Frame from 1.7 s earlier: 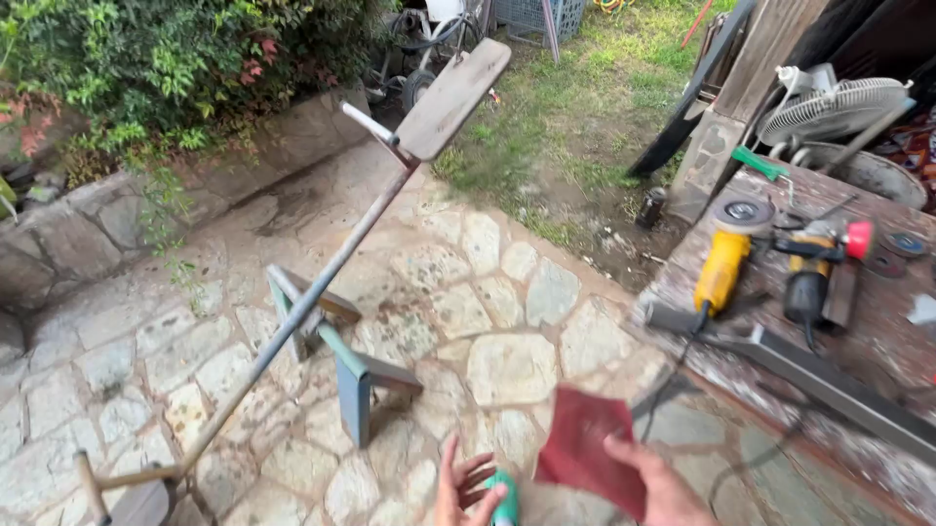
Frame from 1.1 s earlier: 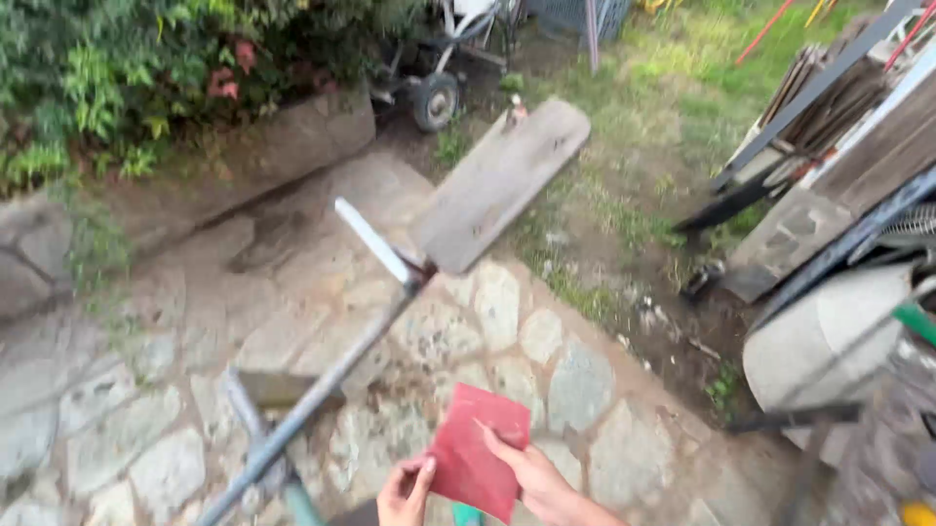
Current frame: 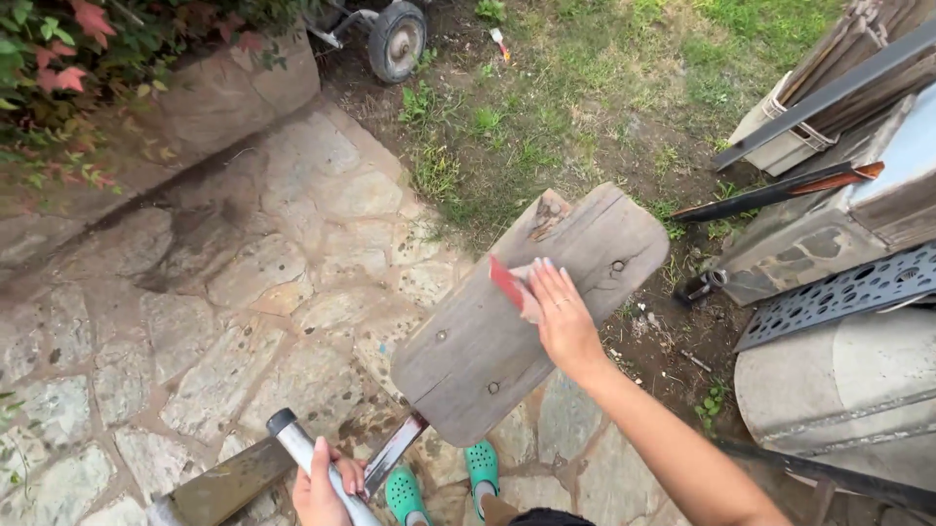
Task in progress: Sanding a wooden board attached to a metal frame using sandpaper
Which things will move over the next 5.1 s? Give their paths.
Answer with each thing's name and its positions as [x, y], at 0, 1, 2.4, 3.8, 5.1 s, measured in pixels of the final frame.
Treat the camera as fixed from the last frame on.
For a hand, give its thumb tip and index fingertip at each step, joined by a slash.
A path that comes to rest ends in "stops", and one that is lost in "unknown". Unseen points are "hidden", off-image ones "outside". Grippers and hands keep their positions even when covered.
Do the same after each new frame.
red sandpaper sheet: [515, 288] [506, 243] [416, 321] [559, 279] [537, 344]
metal seesaw with wooden seat board: [526, 314] [525, 310] [519, 304] [522, 311] [546, 305]
left hand: [323, 444]/[336, 458] [325, 439]/[342, 446] [334, 436]/[349, 448] [328, 439]/[345, 451] [345, 434]/[366, 441]
right hand: [544, 313]/[532, 273] [512, 264]/[515, 228] [410, 323]/[406, 326] [547, 308]/[551, 277] [542, 345]/[547, 328]

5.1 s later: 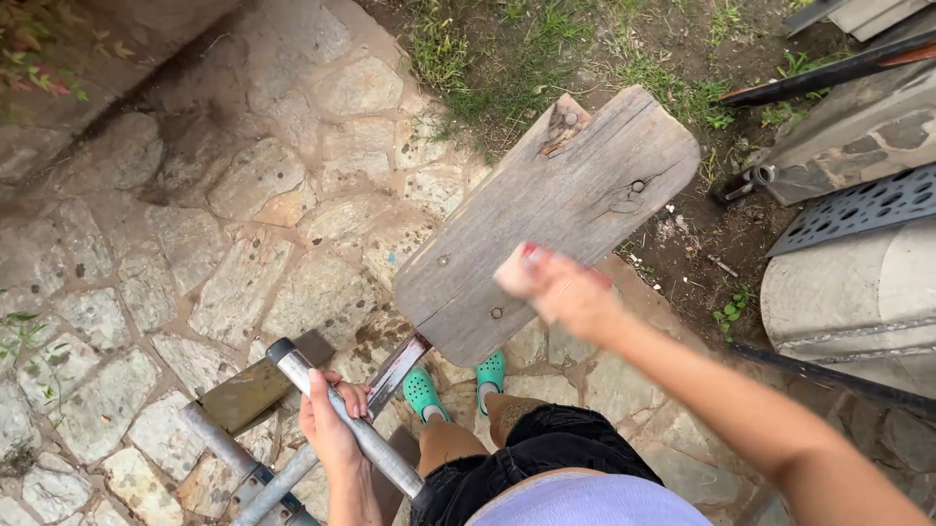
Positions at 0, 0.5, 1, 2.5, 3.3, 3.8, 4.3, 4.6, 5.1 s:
red sandpaper sheet: [532, 272] [647, 137] [530, 202] [478, 322] [453, 333] [416, 281] [467, 316] [442, 279] [492, 273]
metal seesaw with wooden seat board: [544, 226] [536, 223] [536, 223] [489, 228] [419, 284] [440, 266] [461, 241] [466, 231] [468, 217]
left hand: [315, 375]/[340, 381] [314, 362]/[340, 367] [316, 361]/[342, 363] [337, 357]/[358, 358] [342, 340]/[361, 356] [349, 335]/[367, 346] [352, 330]/[373, 339] [350, 331]/[371, 338] [336, 335]/[359, 339]
right hand: [537, 274]/[544, 254] [633, 152]/[634, 128] [540, 217]/[544, 162] [493, 334]/[471, 320] [458, 348]/[433, 329] [417, 317]/[411, 281] [455, 337]/[460, 295] [440, 306]/[445, 263] [475, 305]/[488, 265]

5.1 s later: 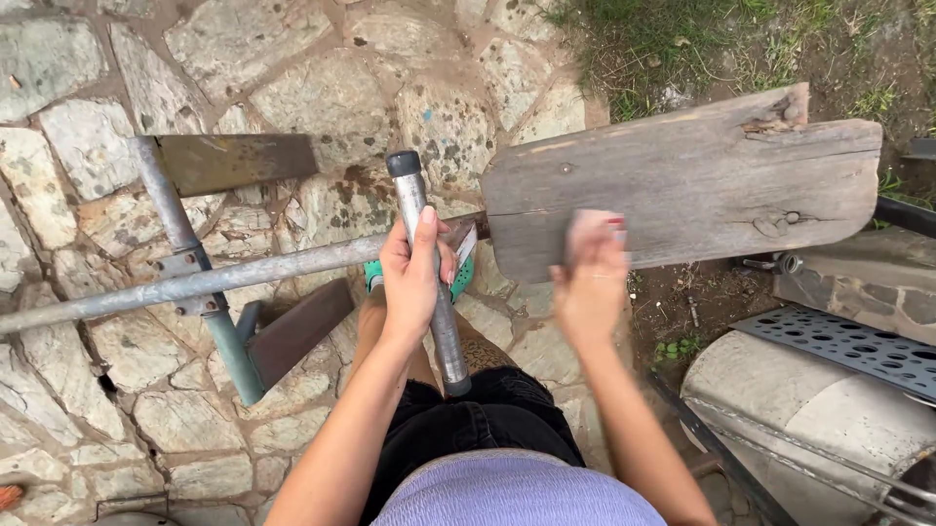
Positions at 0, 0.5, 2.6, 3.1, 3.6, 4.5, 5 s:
red sandpaper sheet: [595, 238] [636, 195] [777, 178] [875, 189] [597, 236] [725, 177] [564, 194]
metal seesaw with wooden seat board: [682, 187] [719, 208] [687, 216] [680, 220] [703, 228] [725, 217] [737, 218]
left hand: [427, 215]/[445, 233] [425, 233]/[449, 252] [421, 225]/[443, 245] [423, 227]/[442, 245] [429, 230]/[448, 247] [433, 231]/[449, 261] [427, 229]/[444, 260]
right hand: [552, 258]/[596, 227] [580, 223]/[633, 194] [778, 190]/[774, 170] [838, 197]/[870, 164] [630, 261]/[587, 224] [671, 204]/[692, 174] [552, 231]/[559, 194]

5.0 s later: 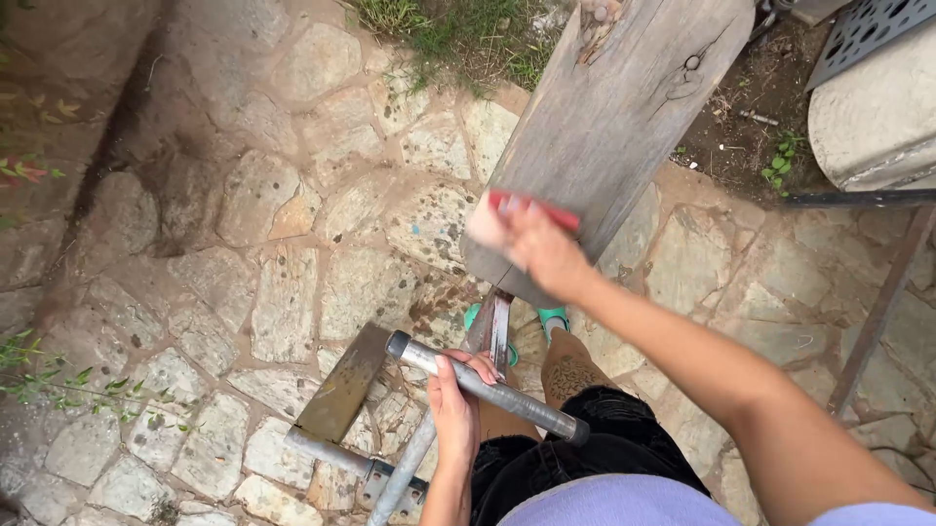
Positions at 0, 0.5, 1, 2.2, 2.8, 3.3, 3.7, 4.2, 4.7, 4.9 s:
red sandpaper sheet: [509, 219] [539, 279] [456, 242] [495, 119] [503, 91] [485, 161] [495, 159] [440, 262] [482, 144] [437, 292]
metal seesaw with wooden seat board: [607, 131] [582, 137] [504, 157] [451, 213] [456, 207] [449, 215] [442, 232] [427, 237] [429, 253] [424, 227]
left hand: [437, 358]/[468, 361] [448, 351]/[474, 354] [448, 341]/[470, 350] [474, 358]/[488, 359] [467, 363]/[478, 365] [460, 360]/[475, 365] [463, 363]/[475, 358] [460, 372]/[471, 371] [449, 394]/[464, 391] [439, 387]/[451, 388]
right hand: [530, 246]/[504, 225] [543, 293]/[522, 270] [471, 269]/[452, 245] [481, 142]/[497, 131] [489, 127]/[493, 111] [473, 159]/[479, 150] [480, 175]/[498, 157] [442, 290]/[430, 280] [476, 165]/[507, 159] [447, 322]/[432, 310]

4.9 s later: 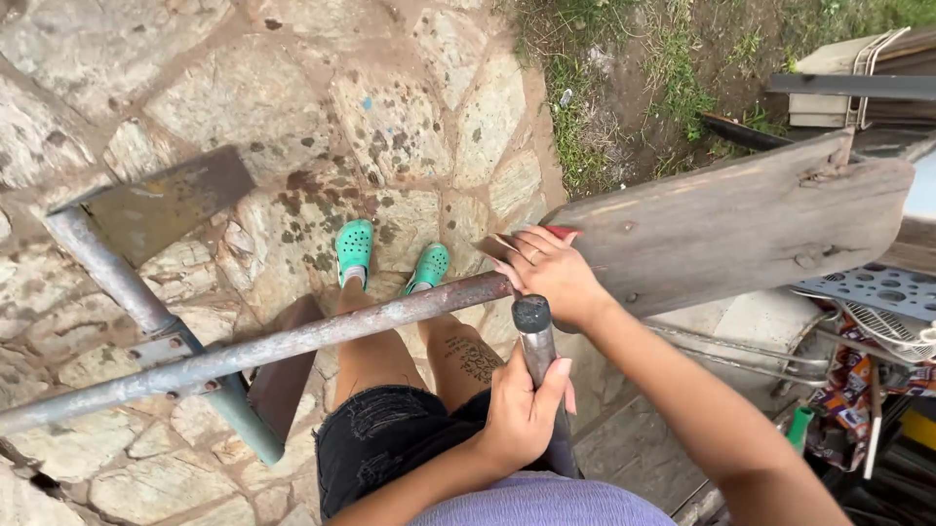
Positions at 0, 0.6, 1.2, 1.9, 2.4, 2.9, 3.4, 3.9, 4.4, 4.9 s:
red sandpaper sheet: [524, 243] [548, 237] [589, 343] [549, 322] [595, 278] [622, 297] [526, 284] [526, 271] [512, 237] [656, 287]
metal seesaw with wooden seat board: [724, 226] [744, 251] [800, 337] [623, 461] [662, 337] [659, 266] [629, 278] [619, 282] [609, 316] [688, 280]
left hand: [560, 362]/[555, 367] [541, 364]/[548, 385] [549, 388]/[559, 407] [535, 450]/[548, 381] [590, 282]/[593, 287] [603, 205]/[609, 196] [588, 220]/[592, 203] [575, 221]/[578, 198] [541, 266]/[546, 246] [519, 265]/[522, 281]
right hand: [511, 278]/[499, 253] [527, 270]/[529, 255] [585, 376]/[579, 359] [539, 358]/[537, 350] [587, 318]/[586, 311] [612, 315]/[580, 314] [566, 296]/[550, 293] [577, 301]/[571, 296] [559, 293]/[563, 288] [667, 290]/[655, 292]

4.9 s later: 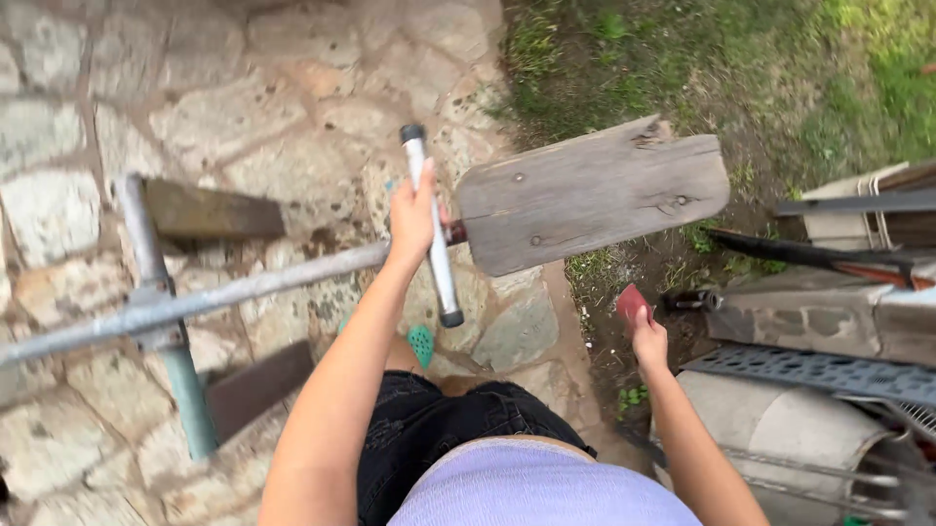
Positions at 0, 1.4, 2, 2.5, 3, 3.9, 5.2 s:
red sandpaper sheet: [632, 305] [652, 150] [518, 171] [595, 158] [669, 184] [606, 182] [711, 183]
metal seesaw with wooden seat board: [588, 194] [632, 149] [638, 159] [637, 162] [628, 174] [634, 165] [573, 194]
left hand: [431, 166]/[441, 194] [413, 141]/[423, 171] [432, 147]/[440, 178] [430, 146]/[440, 178] [426, 151]/[438, 185] [420, 149]/[431, 183] [363, 155]/[391, 185]
right hand: [640, 304]/[636, 316] [633, 162]/[667, 138] [521, 175]/[519, 149] [568, 174]/[583, 169] [631, 195]/[657, 176] [590, 200]/[605, 178] [678, 175]/[698, 180]

